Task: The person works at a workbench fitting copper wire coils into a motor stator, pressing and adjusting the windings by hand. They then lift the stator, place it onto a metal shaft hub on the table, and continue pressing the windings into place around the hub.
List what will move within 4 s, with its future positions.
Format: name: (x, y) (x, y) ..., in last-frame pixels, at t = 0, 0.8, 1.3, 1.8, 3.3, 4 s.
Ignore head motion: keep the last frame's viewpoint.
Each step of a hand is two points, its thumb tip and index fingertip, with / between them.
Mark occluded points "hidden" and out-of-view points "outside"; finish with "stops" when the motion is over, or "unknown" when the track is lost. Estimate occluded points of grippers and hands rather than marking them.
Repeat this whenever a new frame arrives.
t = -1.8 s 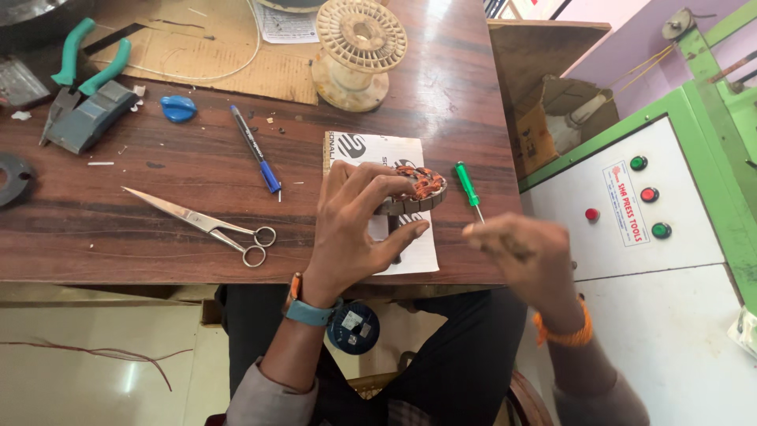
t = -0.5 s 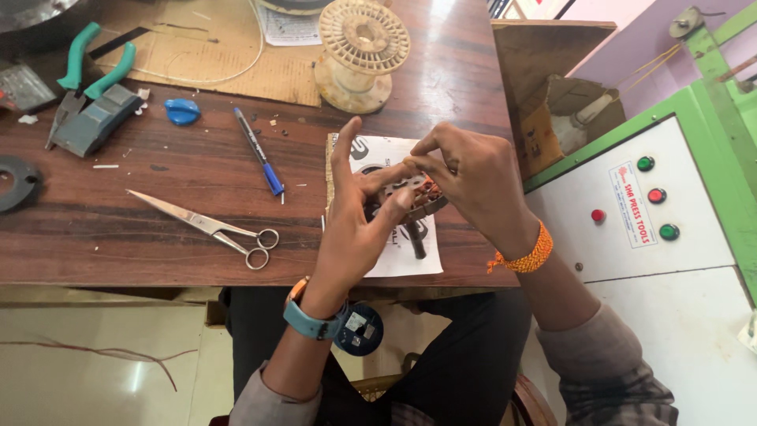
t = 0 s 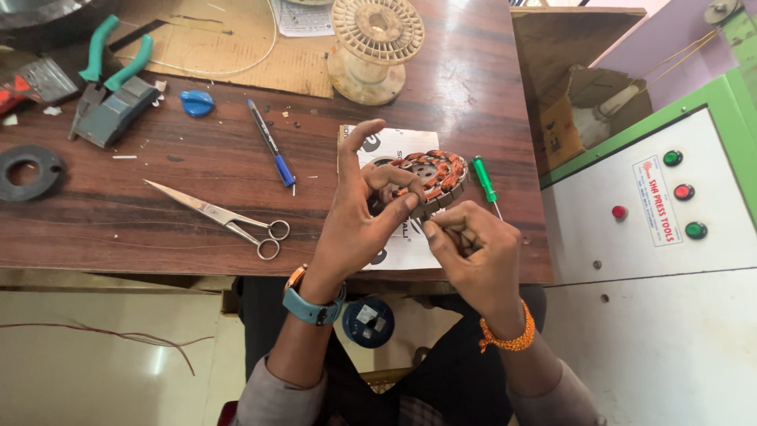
copper-wound motor stator with shaft: (426, 181) (426, 175) (409, 179) (414, 179) (421, 188) (419, 196)
left hand: (416, 197)/(377, 123) (441, 206)/(441, 178) (410, 197)/(357, 117) (411, 199)/(374, 124) (429, 221)/(418, 160) (427, 245)/(421, 189)
right hand: (432, 227)/(438, 227) (462, 190)/(471, 187) (424, 170)/(441, 166) (430, 226)/(436, 233) (466, 184)/(476, 177) (450, 265)/(444, 259)

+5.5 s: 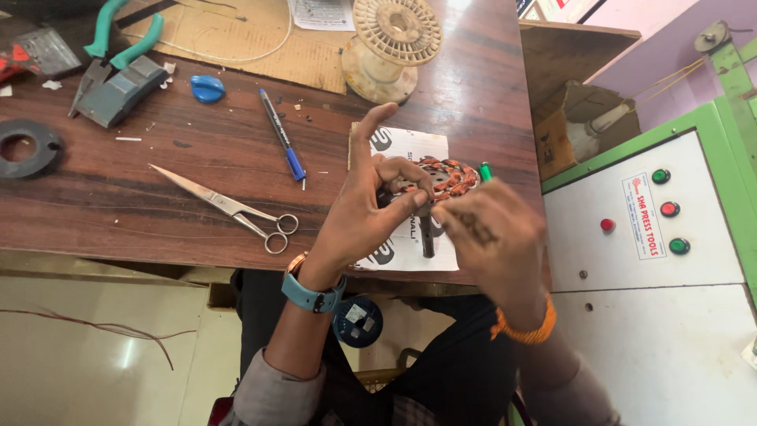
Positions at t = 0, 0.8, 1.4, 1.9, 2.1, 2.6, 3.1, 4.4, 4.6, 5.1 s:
copper-wound motor stator with shaft: (435, 183) (452, 196) (434, 188) (439, 188) (446, 192) (445, 187) (436, 188) (446, 180) (438, 177) (441, 174)
left hand: (425, 193)/(386, 107) (450, 215)/(454, 169) (433, 191)/(382, 105) (424, 200)/(392, 118) (457, 229)/(428, 140) (459, 219)/(459, 183) (438, 187)/(375, 116) (467, 215)/(463, 178) (469, 212)/(458, 178) (439, 192)/(395, 113)
right hand: (437, 212)/(447, 206) (495, 216)/(499, 209) (439, 162)/(451, 156) (434, 235)/(438, 239) (454, 242)/(456, 247) (500, 193)/(512, 194) (446, 159)/(459, 156) (494, 194)/(505, 192) (471, 173)/(481, 169) (456, 195)/(467, 191)

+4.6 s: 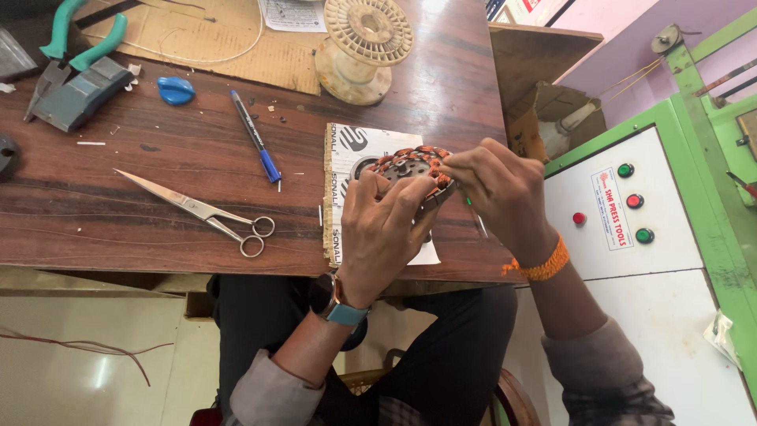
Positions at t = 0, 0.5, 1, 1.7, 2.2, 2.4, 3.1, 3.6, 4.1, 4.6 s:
copper-wound motor stator with shaft: (409, 172) (414, 170) (426, 178) (415, 172) (414, 172) (413, 176) (426, 177) (431, 176) (422, 174) (407, 174)
left hand: (442, 206)/(428, 171) (411, 186)/(365, 108) (446, 218)/(411, 133) (439, 204)/(437, 179) (435, 205)/(431, 176) (428, 210)/(400, 148) (426, 206)/(405, 145) (468, 225)/(457, 176) (441, 200)/(454, 161) (407, 190)/(432, 155)
right hand: (442, 166)/(451, 162) (428, 189)/(438, 184) (440, 223)/(444, 227) (449, 184)/(455, 180) (440, 169)/(453, 165) (425, 167)/(441, 161) (435, 224)/(447, 231) (456, 220)/(465, 218) (479, 218)/(467, 218) (488, 208)/(476, 218)

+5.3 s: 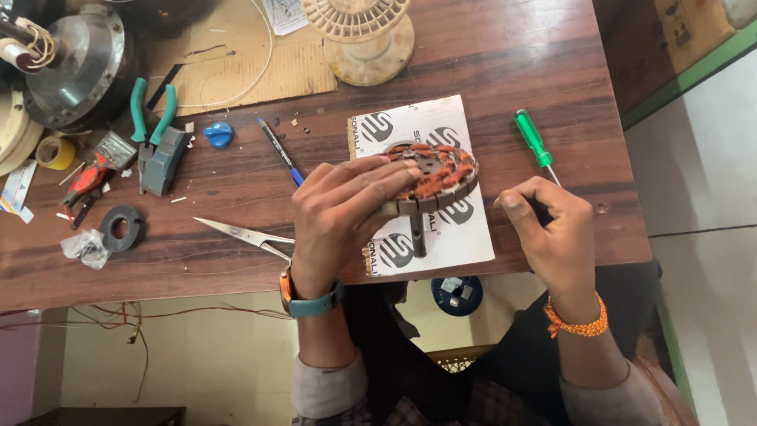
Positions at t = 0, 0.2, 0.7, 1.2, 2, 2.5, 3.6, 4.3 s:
copper-wound motor stator with shaft: (423, 178) (417, 170) (411, 165) (436, 158) (408, 157) (448, 157) stops
left hand: (402, 204)/(410, 170) (399, 194)/(405, 159) (404, 195)/(385, 103) (407, 188)/(397, 128) (402, 215)/(337, 110) (329, 158)/(326, 137) (558, 334)/(568, 304) (559, 334)/(569, 294)
right hand: (503, 194)/(502, 202) (504, 189)/(503, 198) (509, 187)/(505, 195) (512, 185)/(510, 198) (510, 177)/(506, 183) (511, 173)/(507, 183) (588, 178)/(588, 192) (555, 164)/(554, 176)

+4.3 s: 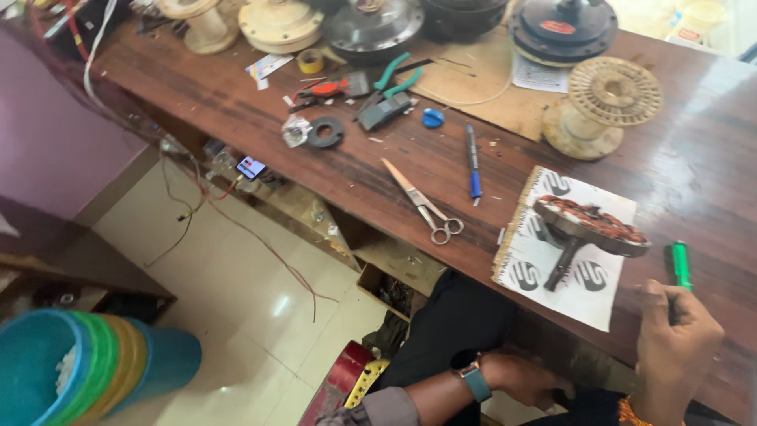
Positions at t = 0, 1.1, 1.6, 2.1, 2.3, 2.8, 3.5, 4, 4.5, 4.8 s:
copper-wound motor stator with shaft: (590, 226) (590, 226) (590, 226) (590, 226) (590, 226) (590, 226) (526, 219) (563, 211) outside (722, 199)
flat black ring: (324, 131) (324, 131) (324, 131) (324, 131) (324, 131) (295, 135) (310, 142) (361, 117) (574, 225) (531, 187)
round metal bearing: hidden hidden hidden hidden hidden hidden hidden (519, 216) (503, 205) (493, 198)
white printed cardboard sheet: (565, 246) (565, 246) (565, 246) (565, 246) (565, 246) (565, 246) (565, 246) (565, 246) (565, 246) (501, 220)
left hand: outside/(590, 403) outside/(534, 402) (524, 414)/(524, 393) (357, 188)/(357, 178) (322, 158)/(310, 129) (305, 145)/(293, 130) (318, 155)/(311, 140) (364, 140)/(364, 119) (548, 243)/(557, 223) (503, 210)/(507, 187)
right hand: (650, 284)/(641, 295) (648, 312)/(631, 320) (648, 299)/(640, 304) (654, 286)/(646, 287) (639, 289)/(635, 295) (602, 281)/(600, 286) (527, 244)/(524, 200) (554, 229)/(570, 196) outside (718, 228)/outside

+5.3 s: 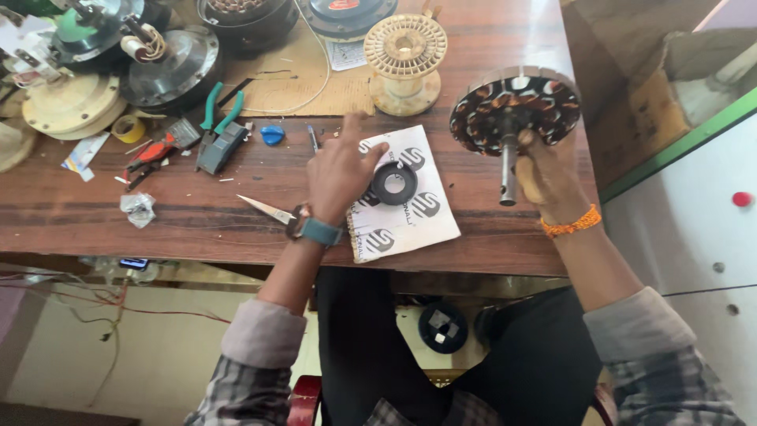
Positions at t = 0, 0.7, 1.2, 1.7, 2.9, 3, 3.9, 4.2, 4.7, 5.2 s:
copper-wound motor stator with shaft: (515, 110) (496, 120) (437, 138) (422, 147) (406, 155) stops
round metal bearing: (364, 189) (363, 173) (355, 174) (374, 196) (408, 213) stops
left hand: (384, 149)/(358, 120) (387, 196)/(371, 126) (377, 201)/(335, 119) (393, 220)/(356, 177) (314, 155)/(352, 138) (335, 130)/(345, 129) (321, 177)/(328, 127) (317, 175)/(313, 112) (325, 174)/(334, 108) (336, 183)/(321, 124)
right hand: (517, 126)/(540, 81) (493, 128)/(498, 104) (429, 162)/(423, 130) (425, 163)/(411, 138) (449, 149)/(430, 109) (462, 120)/(443, 90) (428, 133)/(421, 119) (423, 130)/(415, 113) (427, 137)/(416, 121) (444, 136)/(413, 121)

